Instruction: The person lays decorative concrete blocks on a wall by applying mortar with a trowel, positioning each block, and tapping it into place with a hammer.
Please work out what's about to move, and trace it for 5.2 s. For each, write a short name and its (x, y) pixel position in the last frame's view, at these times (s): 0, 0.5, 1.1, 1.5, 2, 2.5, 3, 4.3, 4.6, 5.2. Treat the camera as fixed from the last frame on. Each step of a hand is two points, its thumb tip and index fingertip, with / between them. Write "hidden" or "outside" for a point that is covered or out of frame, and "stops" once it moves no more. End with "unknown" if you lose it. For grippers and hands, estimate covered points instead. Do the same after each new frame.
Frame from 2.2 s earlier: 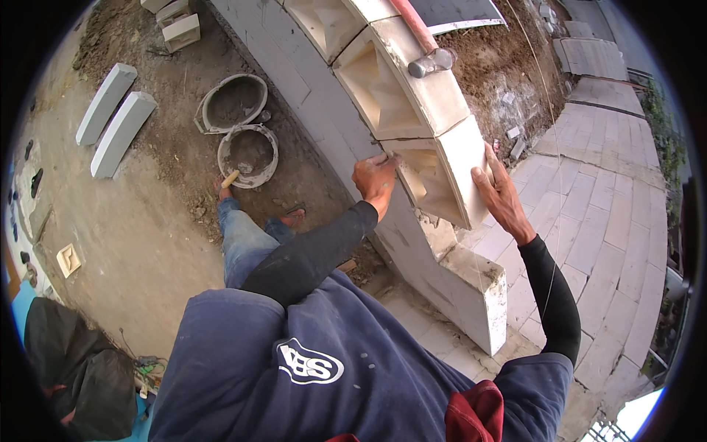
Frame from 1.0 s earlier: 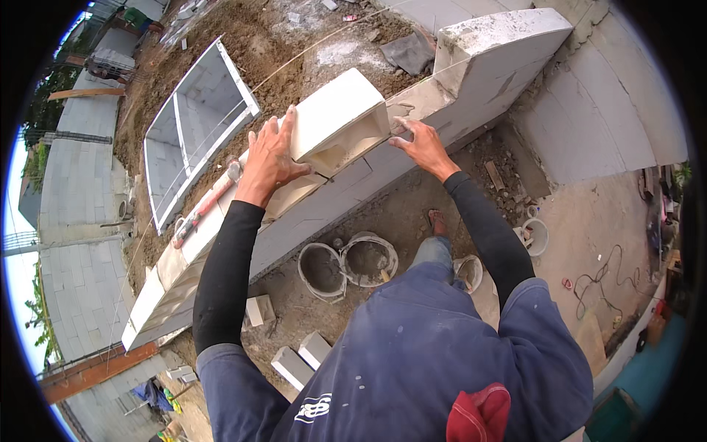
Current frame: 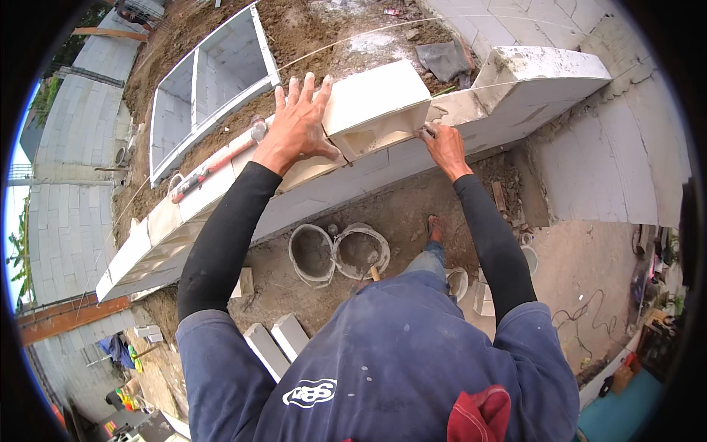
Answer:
red-handled hammer: (219, 161) (226, 156) (409, 222) (530, 113) (518, 116) (464, 127) (447, 125) (492, 158) (487, 149) (479, 153)
left hand: (332, 150)/(328, 81) (233, 157)/(234, 143) (387, 232)/(410, 195) (334, 145)/(331, 85) (332, 142)/(336, 92) (333, 141)/(338, 89) (334, 139)/(336, 90) (321, 146)/(328, 94) (323, 144)/(330, 91) (331, 142)/(337, 92)
right hand: (418, 133)/(423, 121) (431, 217)/(438, 207) (443, 211)/(444, 215) (559, 127)/(575, 131) (536, 123)/(552, 120) (505, 126)/(523, 124) (496, 138)/(516, 135) (514, 179)/(515, 185) (512, 171)/(511, 175) (520, 173)/(519, 180)

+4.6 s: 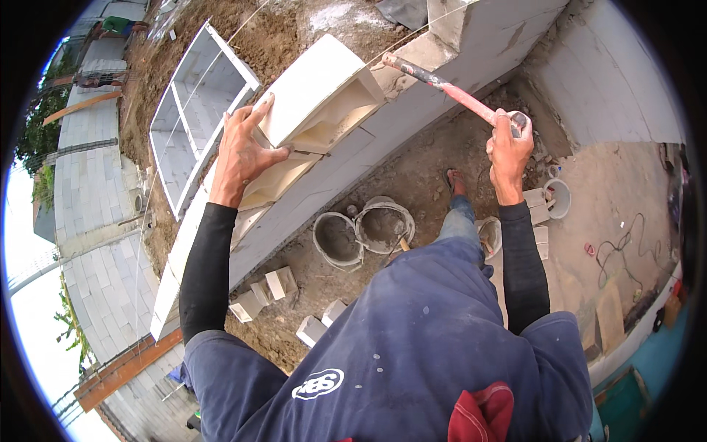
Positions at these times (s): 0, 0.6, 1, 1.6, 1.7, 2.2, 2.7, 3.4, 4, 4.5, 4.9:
red-handled hammer: (458, 96) (446, 105) (457, 107) (367, 40) (352, 61) (314, 96) (332, 105) (480, 88) (455, 85) (453, 85) (508, 95)
right hand: (501, 112)/(503, 116) (510, 111)/(513, 120) (523, 111)/(527, 115) (483, 19)/(498, 8) (463, 20)/(475, 7) (443, 56)/(458, 34) (429, 78)/(441, 53) (529, 112)/(531, 118) (503, 95)/(506, 102) (504, 95)/(507, 102) (556, 114)/(559, 117)

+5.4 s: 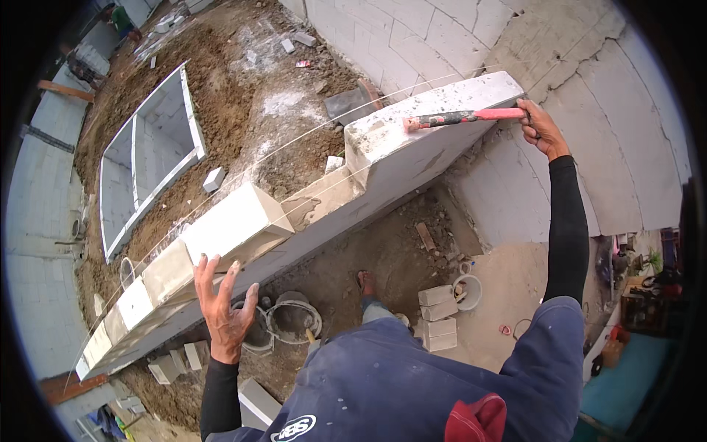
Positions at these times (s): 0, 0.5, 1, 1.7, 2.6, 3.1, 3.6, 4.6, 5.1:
red-handled hammer: (475, 115) (468, 100) (455, 103) stops
wooden-handled trowel: (309, 332) (309, 332) (309, 332) (309, 332) (316, 342) (305, 323) (301, 297) (295, 286) (270, 247)
left hand: (247, 290)/(236, 266) (267, 391)/(268, 396) (271, 371)/(265, 366) (315, 410)/(314, 410) (325, 424)/(317, 425) (221, 350)/(197, 332) (218, 259)/(210, 209) (204, 292)/(168, 239) (257, 399)/(242, 394)
right hand: (520, 100)/(525, 111) (493, 78)/(502, 80) (514, 137)/(529, 134) (344, 353)/(355, 347) (318, 342)/(332, 331) (296, 343)/(306, 330) (269, 286)/(280, 278) (309, 303)/(315, 297) (298, 257)/(301, 247)

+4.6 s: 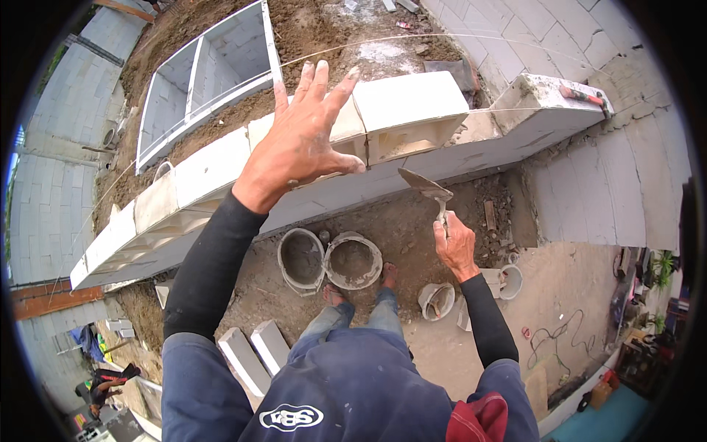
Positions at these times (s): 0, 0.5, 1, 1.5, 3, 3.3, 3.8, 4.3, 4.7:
wooden-handled trowel: (436, 197) (415, 150) (406, 180) (450, 165) (409, 179) (464, 187) (377, 260) (365, 269) (348, 276)
left hand: (354, 161)/(352, 74) (301, 341)/(279, 333) (293, 365)/(280, 364) (288, 355)/(271, 349) (295, 377)/(282, 373) (327, 362)/(314, 360) (364, 353)/(351, 349) (379, 379)/(358, 365) (379, 374)/(358, 360)
right hand: (437, 222)/(442, 218) (437, 172)/(443, 163) (420, 200)/(424, 189) (460, 184)/(462, 174) (426, 187)/(425, 182) (478, 205)/(475, 203) (383, 277)/(390, 273) (364, 275)/(372, 270) (359, 279)/(364, 287)

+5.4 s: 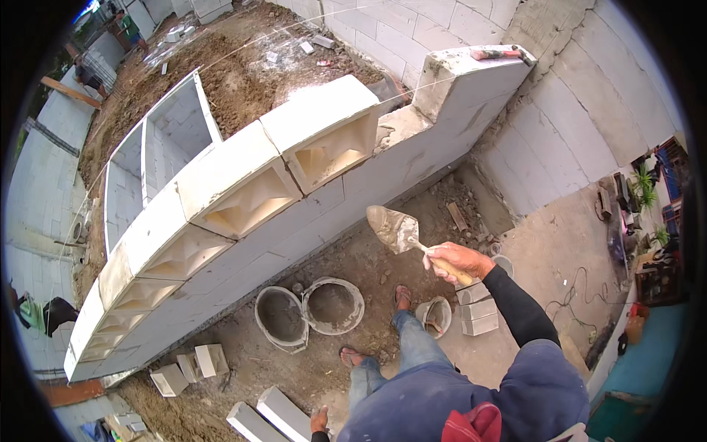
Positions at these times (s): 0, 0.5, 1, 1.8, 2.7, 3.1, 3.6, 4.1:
wooden-handled trowel: (409, 238) (403, 150) (399, 138) (413, 128) (407, 186) (403, 130) (412, 141) (421, 198)
left hand: (327, 406)/(320, 407) (334, 347)/(320, 346) (343, 380)/(330, 381) (329, 396)/(319, 395) (318, 388)/(307, 388) (329, 380)/(316, 381) (336, 385)/(319, 385) (359, 398)/(343, 401)
right hand: (429, 251)/(429, 269) (422, 169)/(425, 156) (433, 162)/(426, 145) (423, 162)/(427, 151) (421, 213)/(423, 193) (429, 160)/(424, 143) (419, 173)/(425, 161) (426, 222)/(430, 210)

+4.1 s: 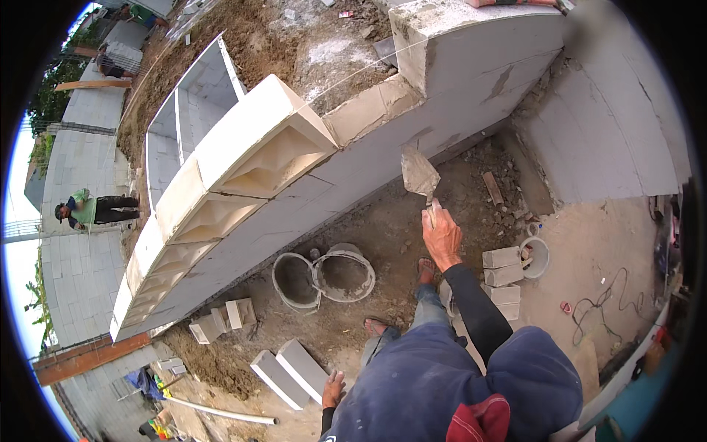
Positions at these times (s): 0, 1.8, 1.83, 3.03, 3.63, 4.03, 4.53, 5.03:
wooden-handled trowel: (423, 183) (376, 195) (373, 182) (330, 137) (359, 285) (358, 266) (348, 283) (375, 234)
left hand: (343, 373)/(334, 370) (337, 362)/(329, 358) (335, 359)/(326, 355) (343, 361)/(333, 359) (385, 370)/(374, 375) (386, 380)/(368, 384) (387, 378)/(369, 381) (359, 364)/(348, 368)
right hand: (425, 213)/(433, 199) (406, 226)/(404, 213) (403, 215)/(402, 201) (368, 159)/(372, 150) (374, 287)/(381, 281) (363, 277)/(369, 274) (356, 287)/(360, 291) (397, 258)/(388, 260)

